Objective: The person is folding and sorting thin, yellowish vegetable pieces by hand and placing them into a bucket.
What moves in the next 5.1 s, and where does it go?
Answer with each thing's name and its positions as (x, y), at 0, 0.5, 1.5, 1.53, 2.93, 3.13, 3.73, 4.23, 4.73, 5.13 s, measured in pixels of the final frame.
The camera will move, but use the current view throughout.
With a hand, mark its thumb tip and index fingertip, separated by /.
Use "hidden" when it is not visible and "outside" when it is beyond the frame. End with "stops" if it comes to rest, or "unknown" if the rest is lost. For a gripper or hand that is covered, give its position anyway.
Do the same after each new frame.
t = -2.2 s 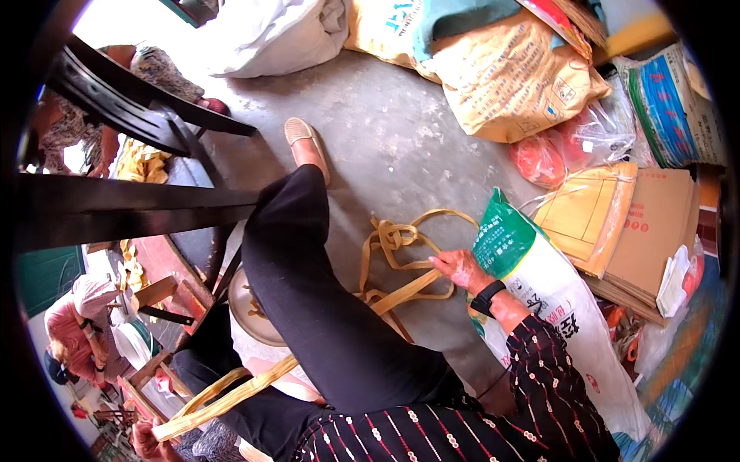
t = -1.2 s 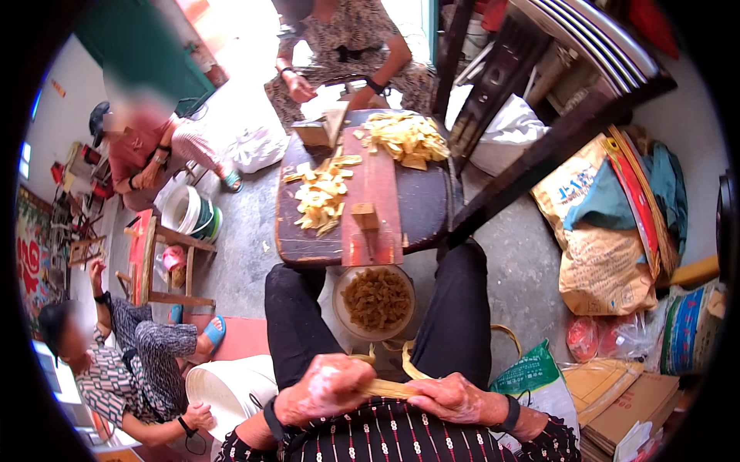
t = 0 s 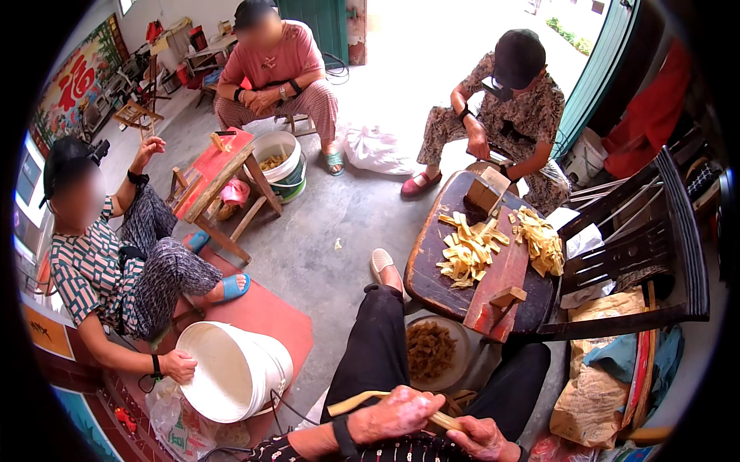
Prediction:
long yellow vegetable strip: (444, 420) (429, 419) (421, 432) (421, 433) (463, 394) (461, 398) (461, 399) (448, 403) (454, 402) (447, 413)
left hand: (427, 414)/(430, 407) (425, 425)/(414, 417) (402, 437)/(385, 444) (401, 435)/(385, 444) (457, 408)/(475, 394) (445, 416)/(469, 402) (448, 397)/(448, 395) (446, 397)/(452, 392) (452, 406)/(461, 405) (450, 416)/(457, 414)
right hand: (448, 437)/(442, 426) (439, 434)/(441, 423) (438, 438)/(438, 433) (436, 440)/(437, 434) (460, 406)/(455, 408) (461, 411)/(451, 407) (465, 406)/(451, 397) (442, 424)/(443, 412) (448, 417)/(444, 412) (443, 422)/(442, 415)

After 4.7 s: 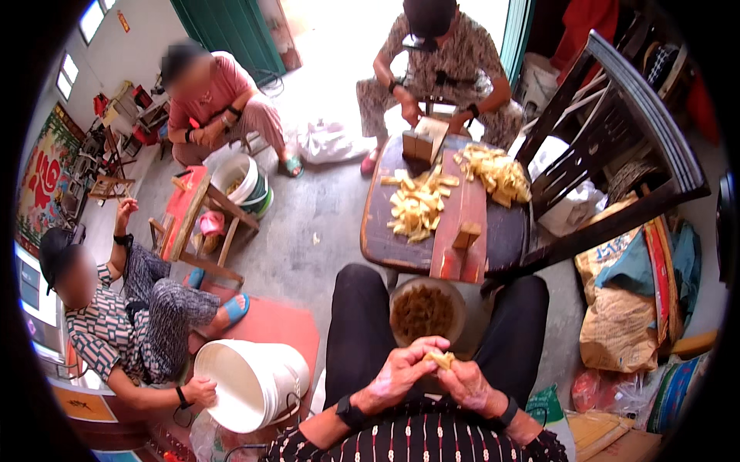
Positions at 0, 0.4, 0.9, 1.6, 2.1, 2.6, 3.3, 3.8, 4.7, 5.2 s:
long yellow vegetable strip: (439, 359) (431, 372) (451, 359) (427, 374) (426, 378) (452, 377) (435, 358) (460, 278) (475, 289) (455, 362)
left hand: (434, 363)/(445, 360) (431, 374)/(440, 371) (446, 359)/(448, 366) (412, 379)/(416, 383) (404, 383)/(408, 382) (439, 386)/(447, 366) (413, 349)/(412, 351) (446, 272)/(444, 279) (440, 279)/(441, 280) (449, 365)/(454, 357)
right hand: (438, 376)/(435, 372) (433, 382)/(429, 375) (451, 372)/(441, 358) (444, 383)/(452, 376) (453, 382)/(457, 382) (461, 382)/(461, 381) (455, 360)/(458, 364) (476, 283)/(482, 292) (483, 293)/(487, 307) (459, 365)/(462, 366)

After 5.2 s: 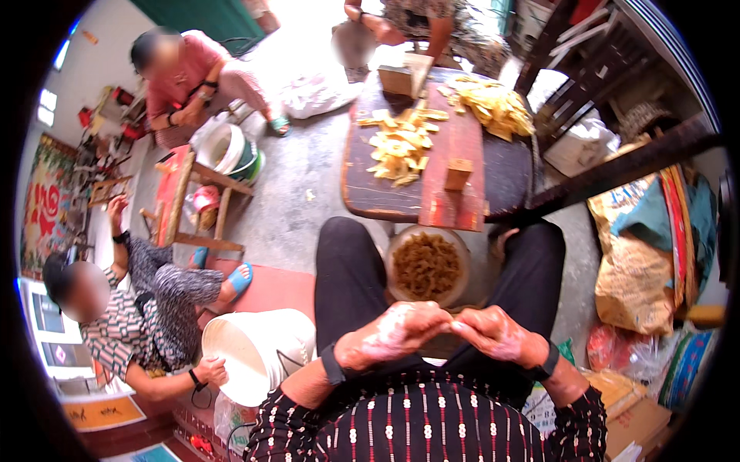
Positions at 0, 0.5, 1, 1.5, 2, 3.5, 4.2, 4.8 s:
long yellow vegetable strip: (451, 325) (424, 326) (410, 337) (387, 277) (443, 292) (439, 305) (436, 323) (423, 319)
left hand: (444, 330)/(449, 320) (411, 329)/(413, 312) (383, 344)/(370, 349) (348, 272)/(372, 269) (439, 326)/(451, 302) (428, 316)/(444, 313) (426, 337)/(427, 339) (411, 322)/(423, 326)
right hand: (455, 328)/(461, 328) (434, 329)/(443, 330) (439, 335)/(442, 337) (415, 290)/(412, 294) (443, 314)/(435, 306) (443, 314)/(433, 301) (452, 326)/(441, 315) (435, 335)/(437, 324)

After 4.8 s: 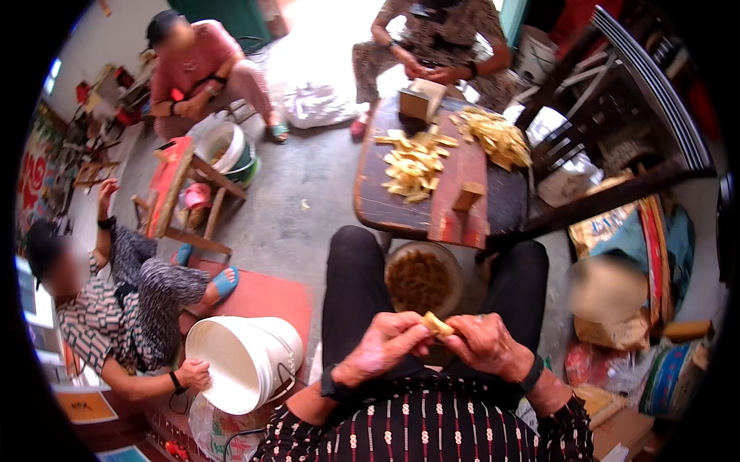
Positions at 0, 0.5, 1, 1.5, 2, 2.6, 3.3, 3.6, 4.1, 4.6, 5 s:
long yellow vegetable strip: (437, 325) (440, 330) (460, 334) (446, 299) (468, 226) (472, 260) (422, 324) (429, 338) (419, 320) (454, 299) (452, 305)
left hand: (428, 326)/(437, 331) (419, 335)/(424, 337) (453, 346)/(457, 331) (429, 297)/(424, 299) (454, 223)/(448, 229) (445, 256)/(443, 247) (403, 315)/(403, 312) (424, 340)/(428, 327) (389, 315)/(387, 329) (444, 328)/(455, 309) (444, 334)/(451, 323)
right hand: (447, 339)/(450, 329) (464, 340)/(465, 338) (466, 341)/(467, 341) (468, 307)/(472, 308) (481, 233)/(485, 245) (481, 267)/(484, 275) (439, 337)/(447, 336) (433, 340)/(441, 340) (442, 334)/(443, 336) (457, 323)/(450, 322) (457, 315)/(442, 319)

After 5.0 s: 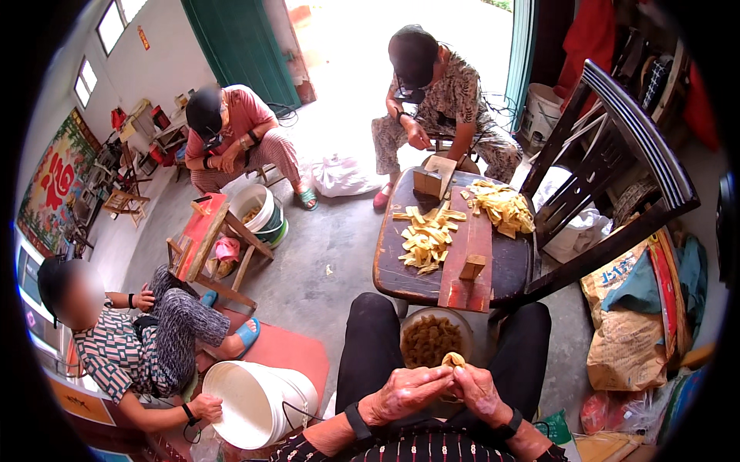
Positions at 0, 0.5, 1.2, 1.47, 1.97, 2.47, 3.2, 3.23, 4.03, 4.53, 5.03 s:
long yellow vegetable strip: (453, 360) (447, 367) (447, 370) (443, 376) (439, 392) (445, 381) (446, 389) (445, 389) (452, 407) (464, 316) (472, 294)
left hand: (446, 386)/(451, 376) (431, 365)/(432, 352) (445, 379)/(453, 373) (440, 382)/(449, 376) (434, 402)/(442, 401) (440, 385)/(449, 385) (423, 387)/(427, 394) (423, 387)/(426, 395) (437, 408)/(438, 404) (445, 314)/(442, 314) (456, 287)/(452, 292)
right hand: (457, 370)/(445, 374) (454, 375)/(445, 377) (446, 388)/(444, 387) (445, 390)/(441, 388) (443, 400)/(437, 392) (455, 389)/(459, 387) (467, 396)/(475, 392) (468, 396)/(475, 392) (469, 410)/(471, 409) (484, 322)/(489, 328) (486, 300)/(492, 309)

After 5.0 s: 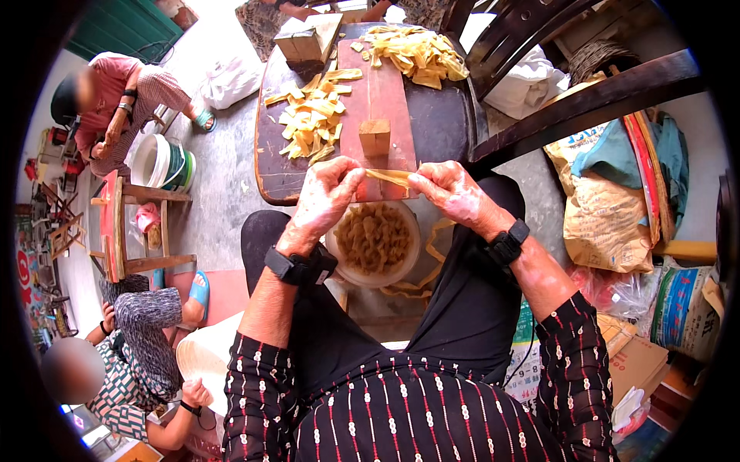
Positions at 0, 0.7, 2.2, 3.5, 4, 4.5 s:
long yellow vegetable strip: (390, 177) (407, 262) (398, 228) (384, 247) (376, 318) (388, 314)
left hand: (362, 172)/(360, 179) (393, 281)/(401, 254) (393, 266)/(392, 228) (379, 260)/(387, 248) (368, 343)/(376, 339) (373, 327)/(377, 326)
right hand: (412, 181)/(424, 192) (414, 268)/(426, 271) (404, 253)/(392, 255) (389, 267)/(392, 271) (392, 325)/(395, 321) (402, 328)/(418, 323)

